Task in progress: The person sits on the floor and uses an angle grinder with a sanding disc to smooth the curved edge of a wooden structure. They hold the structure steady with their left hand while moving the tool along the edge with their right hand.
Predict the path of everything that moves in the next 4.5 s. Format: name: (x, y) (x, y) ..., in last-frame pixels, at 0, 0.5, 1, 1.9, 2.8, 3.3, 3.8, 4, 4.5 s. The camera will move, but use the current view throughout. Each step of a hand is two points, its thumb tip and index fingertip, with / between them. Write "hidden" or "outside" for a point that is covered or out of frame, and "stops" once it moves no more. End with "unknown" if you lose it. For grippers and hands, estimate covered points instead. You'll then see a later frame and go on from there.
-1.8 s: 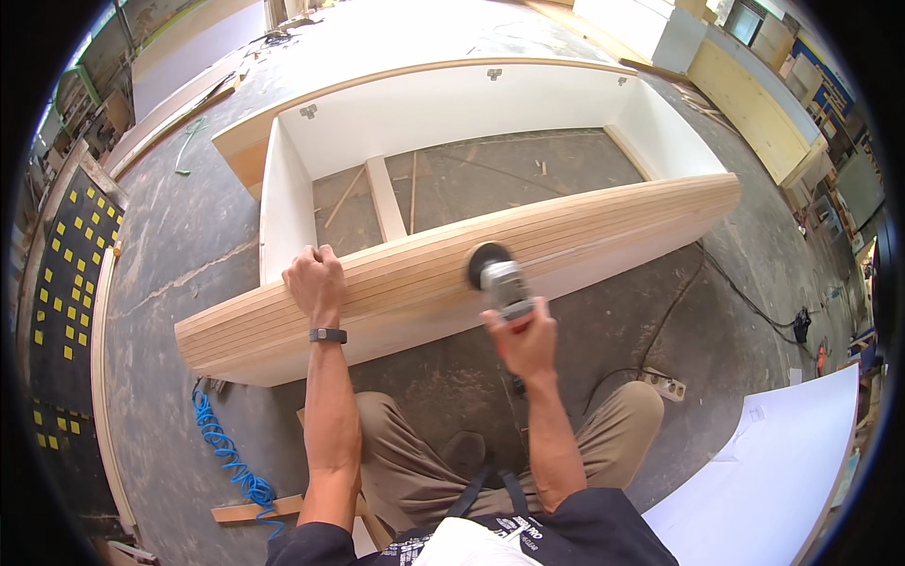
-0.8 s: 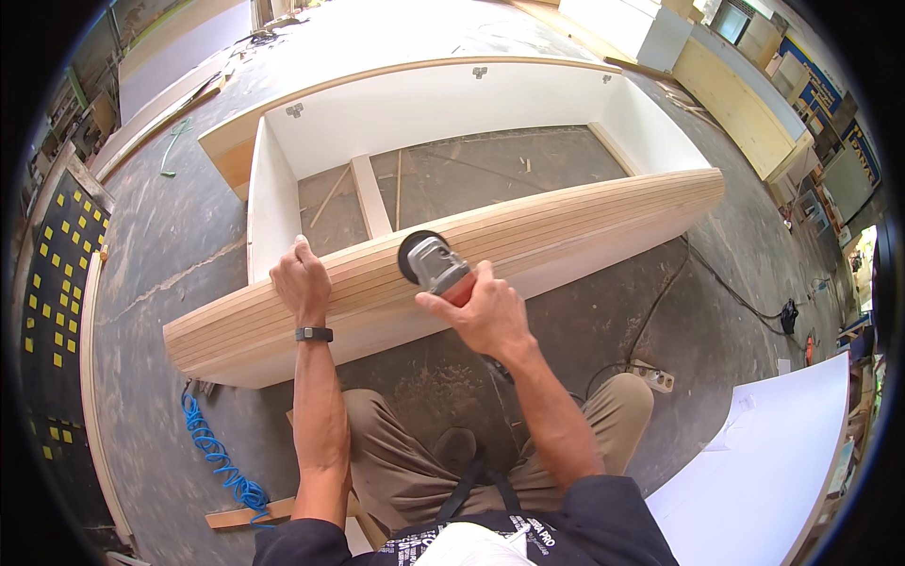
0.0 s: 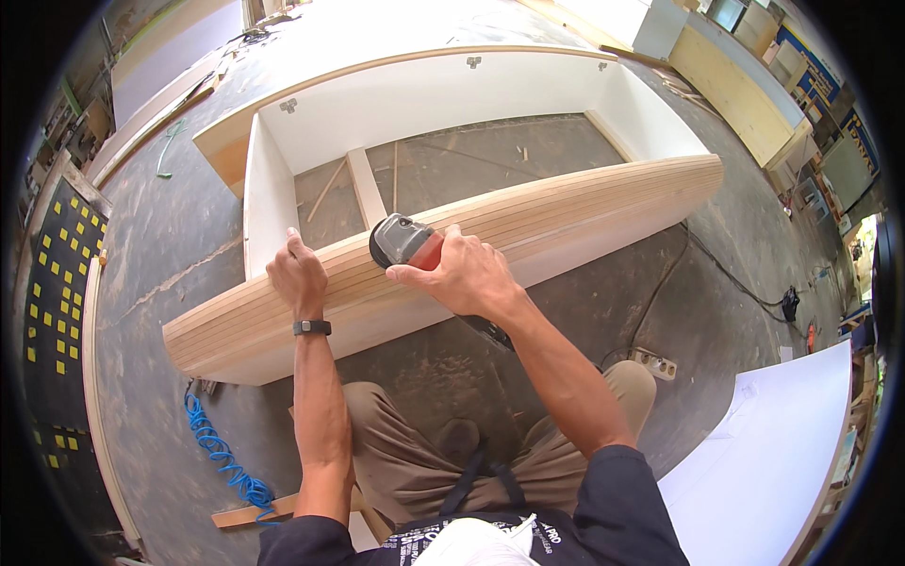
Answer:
red and grey angle grinder with sanding disc: (424, 256) (572, 221) (455, 235) (564, 195) (595, 195) (467, 247) (601, 226) (527, 251) (556, 257)
right hand: (399, 272)/(451, 260) (547, 203)/(557, 224) (423, 235)/(461, 241) (527, 177)/(544, 188) (565, 168)/(576, 184) (435, 245)/(475, 252) (585, 196)/(584, 217) (500, 236)/(526, 253) (538, 240)/(553, 256)

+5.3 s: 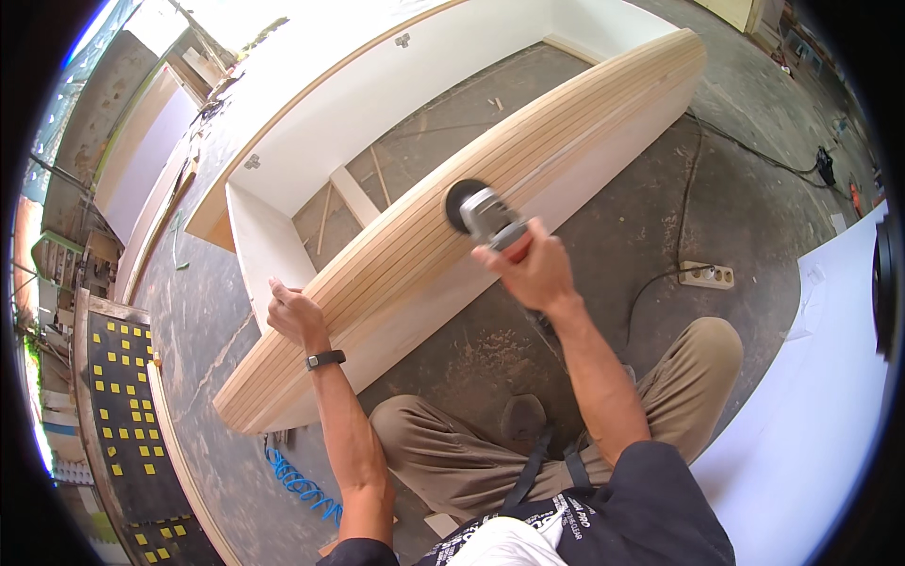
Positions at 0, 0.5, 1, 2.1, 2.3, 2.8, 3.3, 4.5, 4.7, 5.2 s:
red and grey angle grinder with sanding disc: (512, 246) (450, 294) (557, 221) (642, 285) (650, 301) (641, 310) (632, 309) (549, 259) (539, 249) (552, 239)
left hand: (267, 278)/(302, 295) (270, 283)/(300, 298) (271, 290)/(298, 300) (517, 175)/(491, 127) (527, 179)/(520, 133) (477, 240)/(498, 203) unknown
right hand: (476, 254)/(516, 246) (425, 310)/(473, 281) (515, 224)/(550, 223) (634, 278)/(632, 276) (648, 297)/(642, 293) (644, 305)/(635, 301) (638, 301)/(629, 297) (547, 253)/(546, 248) (537, 238)/(542, 235) (550, 225)/(557, 223)

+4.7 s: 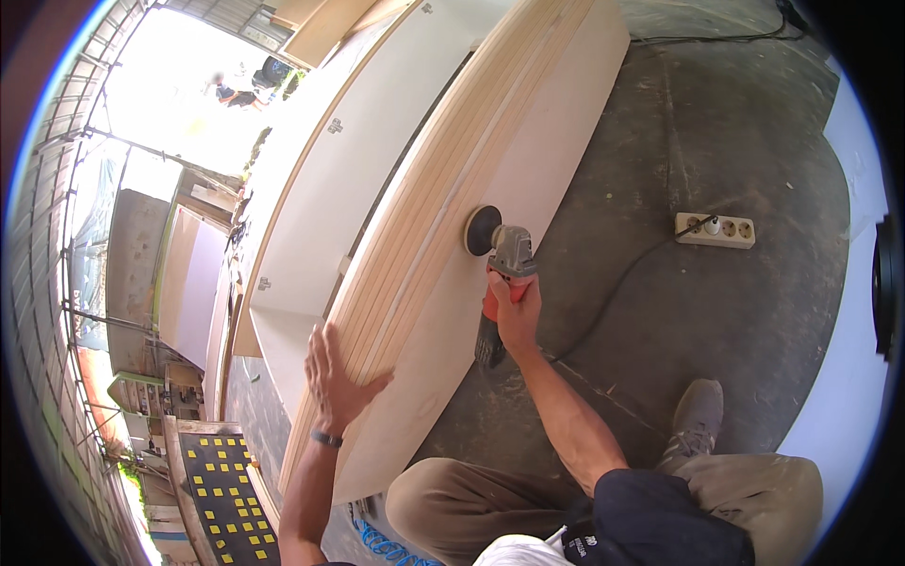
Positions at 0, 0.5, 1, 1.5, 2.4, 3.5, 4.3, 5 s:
red and grey angle grinder with sanding disc: (503, 284) (517, 267) (506, 254) (522, 251) (466, 352) (494, 313) (460, 375) (434, 413)
left hand: (386, 375)/(327, 323) (382, 391)/(321, 347) (382, 390)/(320, 346) (381, 392)/(319, 348) (368, 429)/(305, 395) (362, 440)/(297, 409) stops
right hand: (493, 275)/(503, 268) (505, 255)/(518, 246) (490, 246)/(509, 234) (499, 250)/(514, 236) (462, 362)/(467, 317) (466, 340)/(488, 302) (451, 394)/(458, 350) (444, 424)/(431, 384)

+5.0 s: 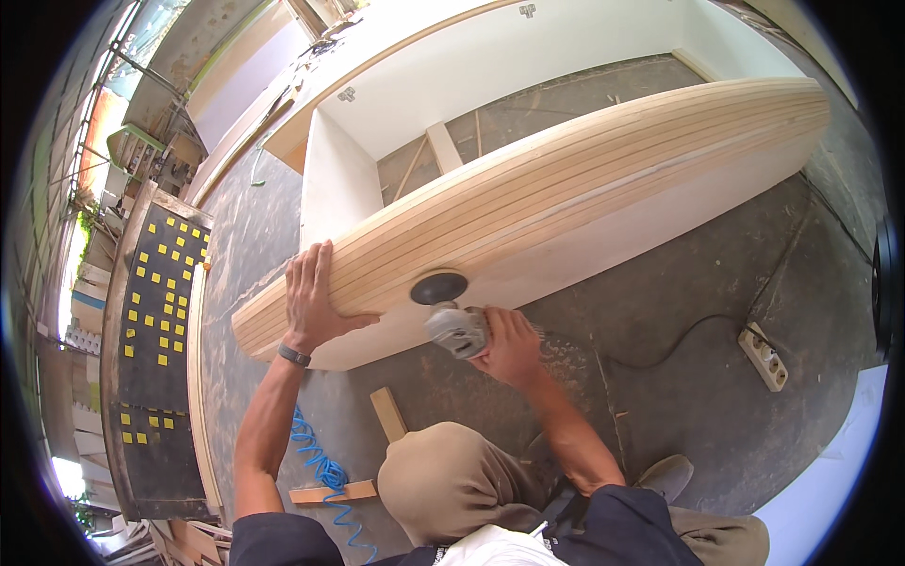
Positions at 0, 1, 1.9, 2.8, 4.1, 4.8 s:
red and grey angle grinder with sanding disc: (468, 333) (534, 303) (475, 336) (548, 308) (523, 317) (539, 315)
left hand: (371, 316)/(328, 242) (366, 319)/(329, 241) (355, 324)/(329, 241) (357, 324)/(331, 240) (323, 333)/(278, 277) (327, 331)/(281, 271)
right hand: (467, 349)/(489, 303) (504, 318)/(544, 283) (472, 347)/(493, 307) (513, 324)/(554, 287) (491, 333)/(532, 294) (502, 326)/(540, 293)

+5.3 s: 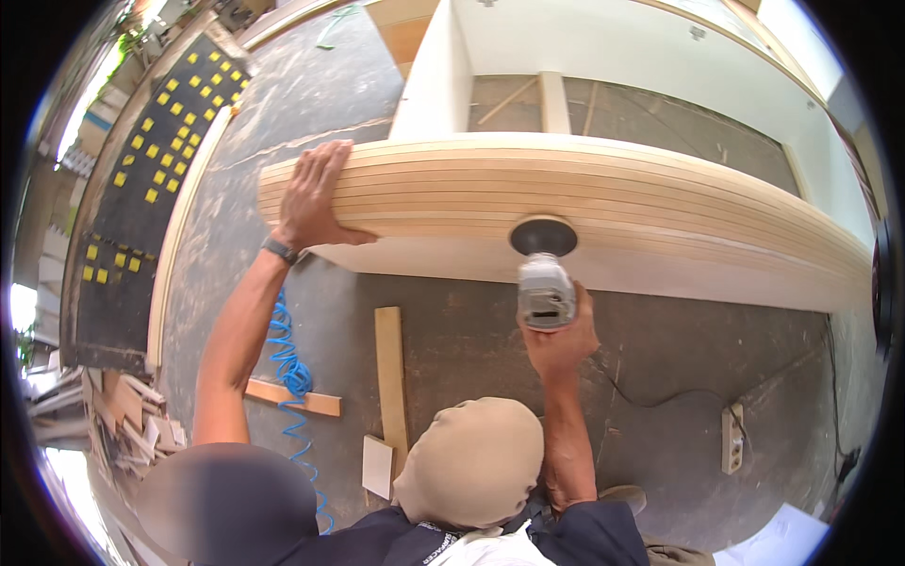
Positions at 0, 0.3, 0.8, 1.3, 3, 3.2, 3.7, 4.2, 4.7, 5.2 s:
red and grey angle grinder with sanding disc: (546, 301) (601, 312) (587, 309) (518, 293) (689, 311) (607, 296) (709, 307) (476, 284) (666, 296) (585, 278)
right hand: (524, 307)/(575, 282) (556, 310)/(610, 294) (555, 311)/(610, 291) (510, 311)/(561, 276) (660, 295)/(695, 298) (573, 301)/(627, 284) (679, 294)/(707, 298) (477, 303)/(531, 258) (627, 294)/(678, 284) (560, 297)/(623, 265)

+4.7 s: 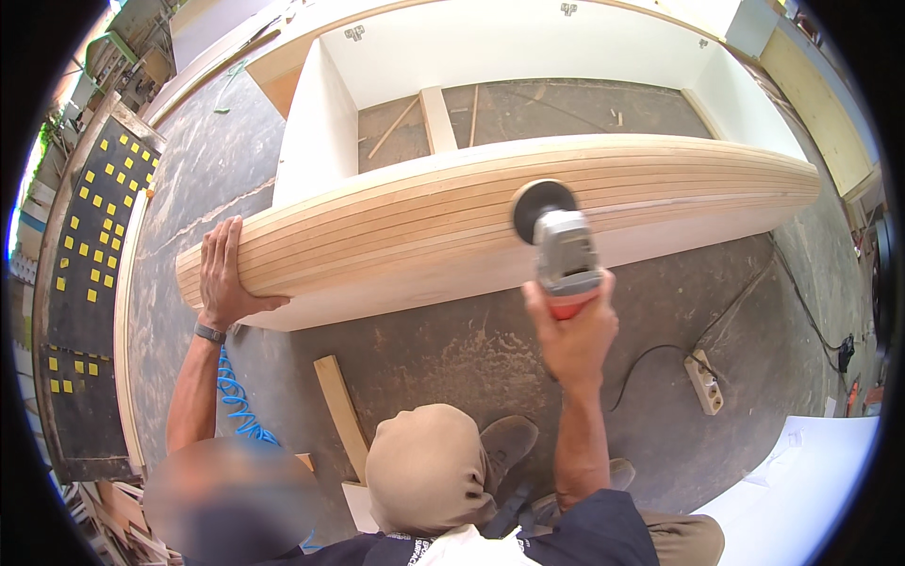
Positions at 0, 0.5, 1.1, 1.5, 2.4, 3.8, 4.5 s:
red and grey angle grinder with sanding disc: (567, 276) (478, 284) (388, 311) (540, 277) (481, 267) (452, 254) (524, 228)
right hand: (524, 287)/(579, 260) (458, 309)/(513, 260) (395, 332)/(432, 276) (513, 297)/(564, 263) (463, 300)/(514, 254) (445, 295)/(497, 248) (499, 269)/(553, 229)

